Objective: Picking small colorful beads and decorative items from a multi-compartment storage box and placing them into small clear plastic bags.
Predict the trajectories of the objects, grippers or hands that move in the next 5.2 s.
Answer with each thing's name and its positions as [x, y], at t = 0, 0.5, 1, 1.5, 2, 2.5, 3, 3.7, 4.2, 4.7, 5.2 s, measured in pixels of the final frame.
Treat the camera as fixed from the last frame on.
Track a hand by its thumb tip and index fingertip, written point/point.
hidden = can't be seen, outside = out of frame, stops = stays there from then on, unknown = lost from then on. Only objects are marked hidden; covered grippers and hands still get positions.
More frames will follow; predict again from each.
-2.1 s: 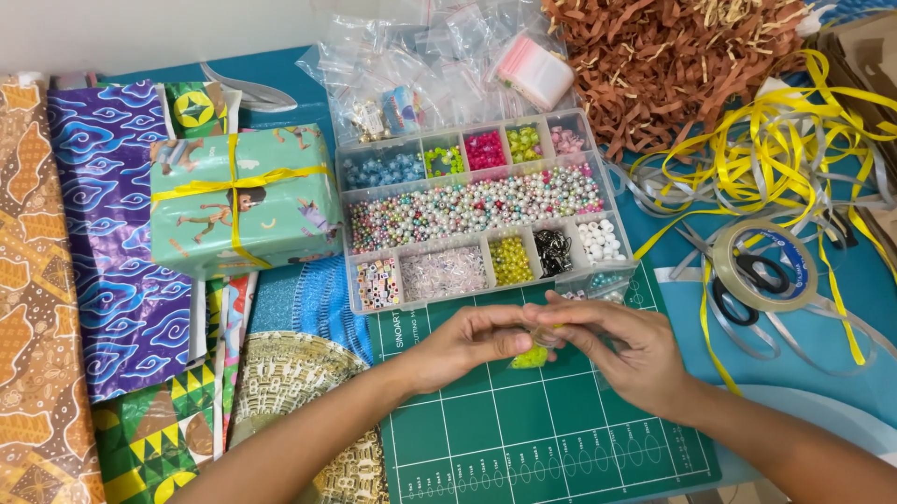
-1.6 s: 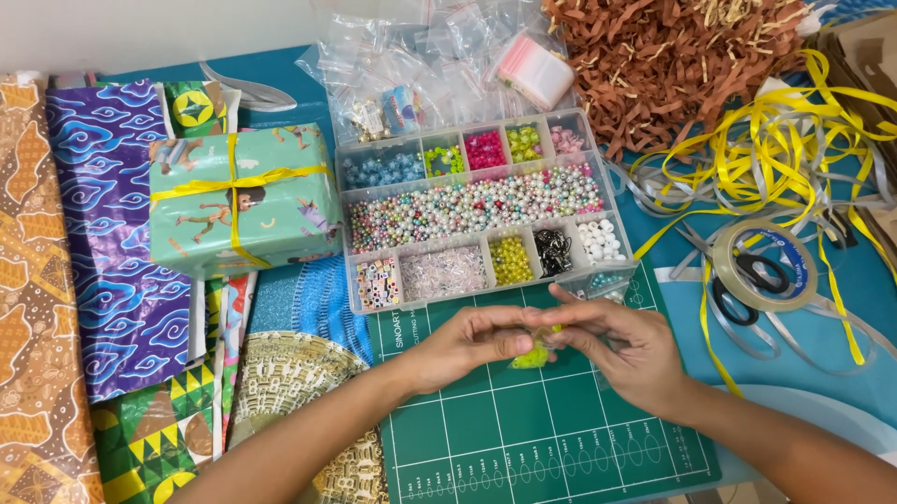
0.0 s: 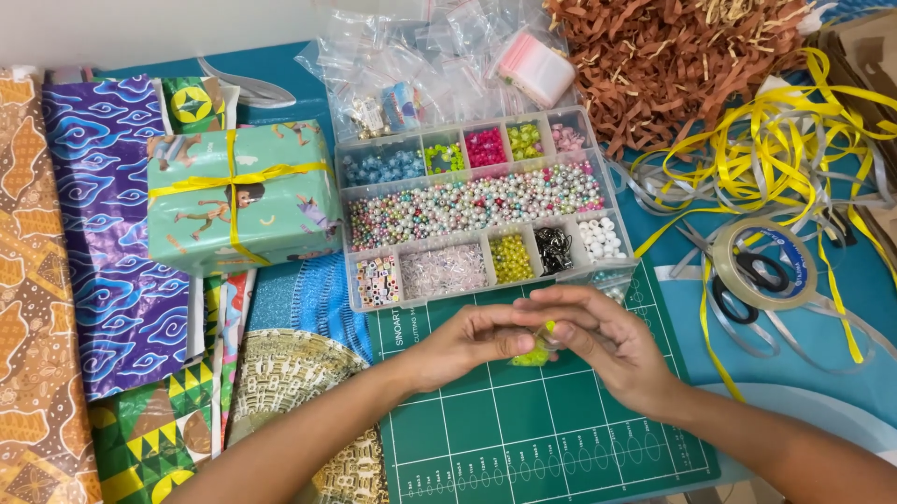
small clear bag of lime-green beads: [531, 351] [530, 346] [528, 346] [553, 320] [534, 328] [518, 337] [540, 332] [524, 356] [525, 347] stops
left hand: [528, 346]/[554, 320] [528, 341]/[556, 320] [526, 335]/[551, 323] [532, 331]/[560, 303] [491, 318]/[519, 282] [496, 315]/[525, 286] [543, 354]/[552, 310] [523, 331]/[561, 335] [520, 317]/[557, 318] stops
right hand: [559, 330]/[534, 298] [561, 332]/[537, 295] [556, 340]/[536, 325] [579, 316]/[572, 310] [541, 334]/[534, 330] [536, 339]/[522, 330] [567, 322]/[551, 311] [549, 344]/[533, 332] [553, 267]/[538, 257] [435, 160]/[434, 158] [421, 179]/[437, 171]

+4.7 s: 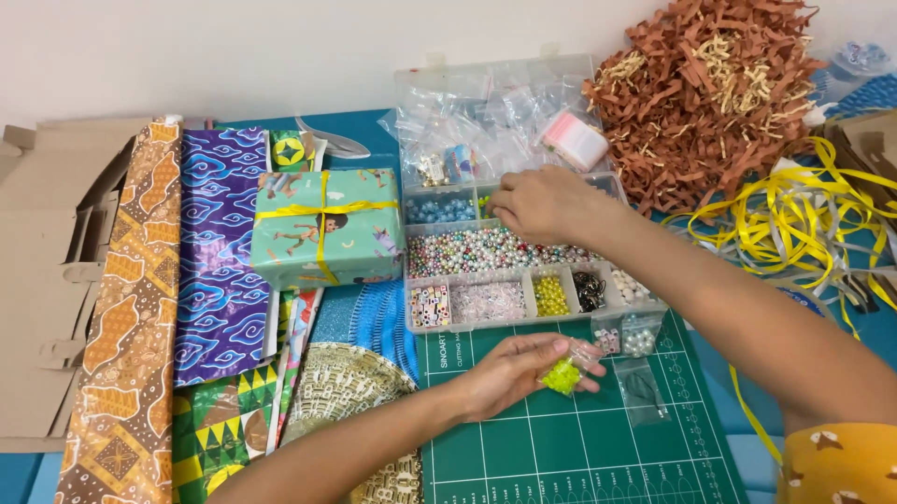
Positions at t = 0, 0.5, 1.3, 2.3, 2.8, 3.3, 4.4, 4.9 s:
pinch of lime-green beads: hidden hidden hidden [494, 206] [605, 261] [603, 342] hidden hidden
right hand: [494, 207]/[490, 207] [481, 222]/[492, 218] [479, 208]/[495, 219] [499, 212]/[496, 210] [607, 266]/[595, 254] [614, 348]/[591, 334] [618, 351]/[593, 330] [624, 349]/[595, 333]

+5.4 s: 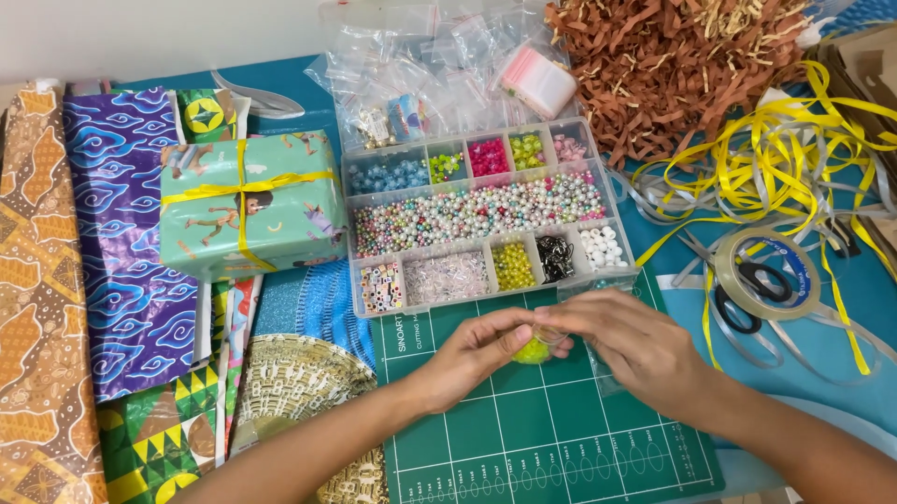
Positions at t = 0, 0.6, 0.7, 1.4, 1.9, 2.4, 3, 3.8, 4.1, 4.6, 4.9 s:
small clear bag of lime-green beads: [534, 347] [535, 347] [534, 347] [534, 347] [539, 352] [619, 309] [586, 333] stops
left hand: [529, 334]/[561, 324] [529, 336]/[557, 321] [530, 335]/[558, 324] [531, 336]/[559, 322] [536, 346]/[559, 323] [570, 406]/[585, 397] [578, 469]/[590, 450] [544, 366]/[553, 367] [413, 134]/[413, 130] [489, 100]/[458, 59] [492, 115]/[459, 91]
right hand: [584, 326]/[546, 318] [566, 336]/[542, 311] [567, 336]/[539, 308] [547, 345]/[542, 331] [555, 353]/[552, 342] [653, 298]/[638, 298] [644, 258]/[641, 243] [561, 356]/[550, 345] [526, 422]/[501, 429] [514, 461]/[490, 454] [528, 455]/[502, 445]

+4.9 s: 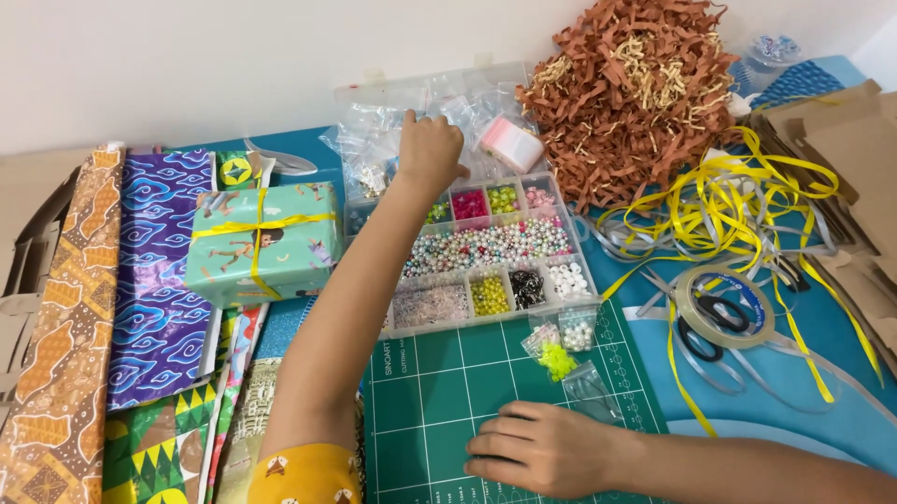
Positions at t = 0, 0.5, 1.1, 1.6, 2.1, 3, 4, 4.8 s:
small empty clear zip bag: hidden hidden [480, 398] [475, 378] [475, 368] [497, 370] [498, 354] [467, 351]
left hand: [471, 175]/[443, 156] [458, 141]/[454, 120] [485, 375]/[485, 375] [480, 384]/[476, 357] [480, 376]/[449, 360] [484, 396]/[492, 366] [474, 380]/[485, 355] [479, 388]/[444, 365]
right hand: [490, 476]/[465, 466] [496, 480]/[473, 469] outside [499, 382]/[499, 364] [501, 390]/[498, 379] [494, 397]/[498, 382] [488, 393]/[490, 378] [492, 394]/[486, 377]

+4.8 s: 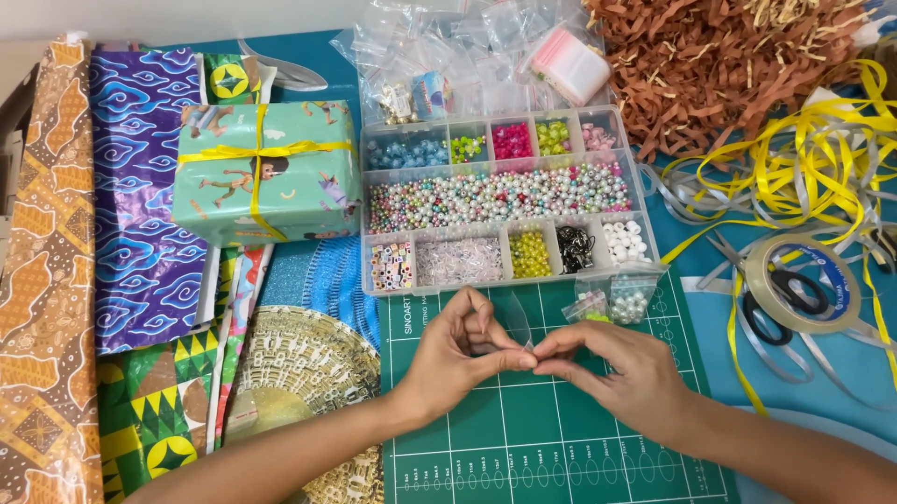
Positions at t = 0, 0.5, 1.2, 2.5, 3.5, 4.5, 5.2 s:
small empty clear zip bag: [514, 319] [524, 346] [526, 339] [522, 350] [518, 356] [530, 347] [524, 330]
left hand: [527, 362]/[486, 332] [537, 366]/[517, 353] [514, 383]/[496, 402] [531, 366]/[518, 330] [547, 409]/[565, 392] [534, 403]/[543, 379] [556, 415]/[555, 375]
right hand: [543, 370]/[537, 351] [547, 371]/[556, 357] [550, 368]/[540, 376] [554, 363]/[539, 361] [547, 400]/[526, 371] [546, 402]/[535, 362] [553, 414]/[532, 348]

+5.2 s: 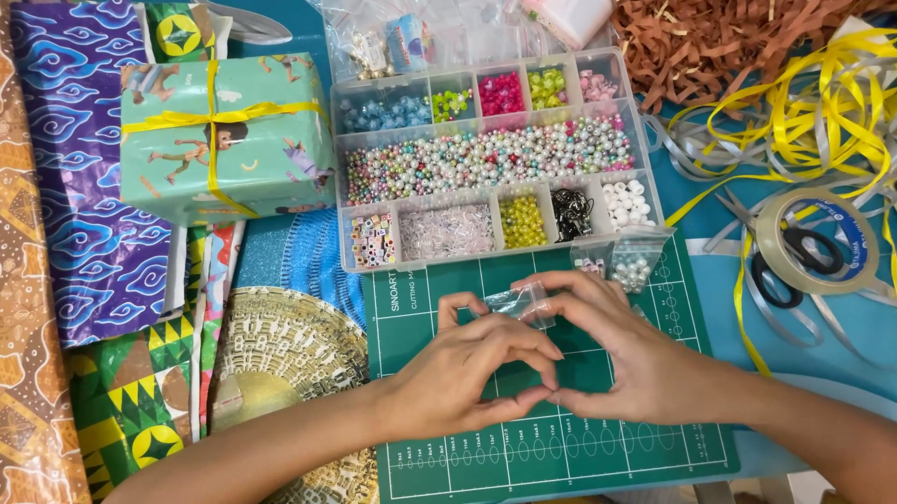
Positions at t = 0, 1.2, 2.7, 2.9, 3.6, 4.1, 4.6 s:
small empty clear zip bag: [516, 305] [522, 287] [521, 365] [519, 371] [512, 350] stops
left hand: [550, 396]/[548, 355] [533, 385]/[543, 383] [523, 342]/[559, 332] [521, 353]/[562, 352] [513, 347]/[555, 325] [513, 345]/[558, 325] [511, 338]/[556, 321]
right hand: [547, 392]/[525, 325] [551, 376]/[534, 305] [551, 370]/[524, 369] [553, 371]/[534, 376] [554, 95]/[537, 87] [497, 117]/[485, 105] [492, 116]/[493, 103]

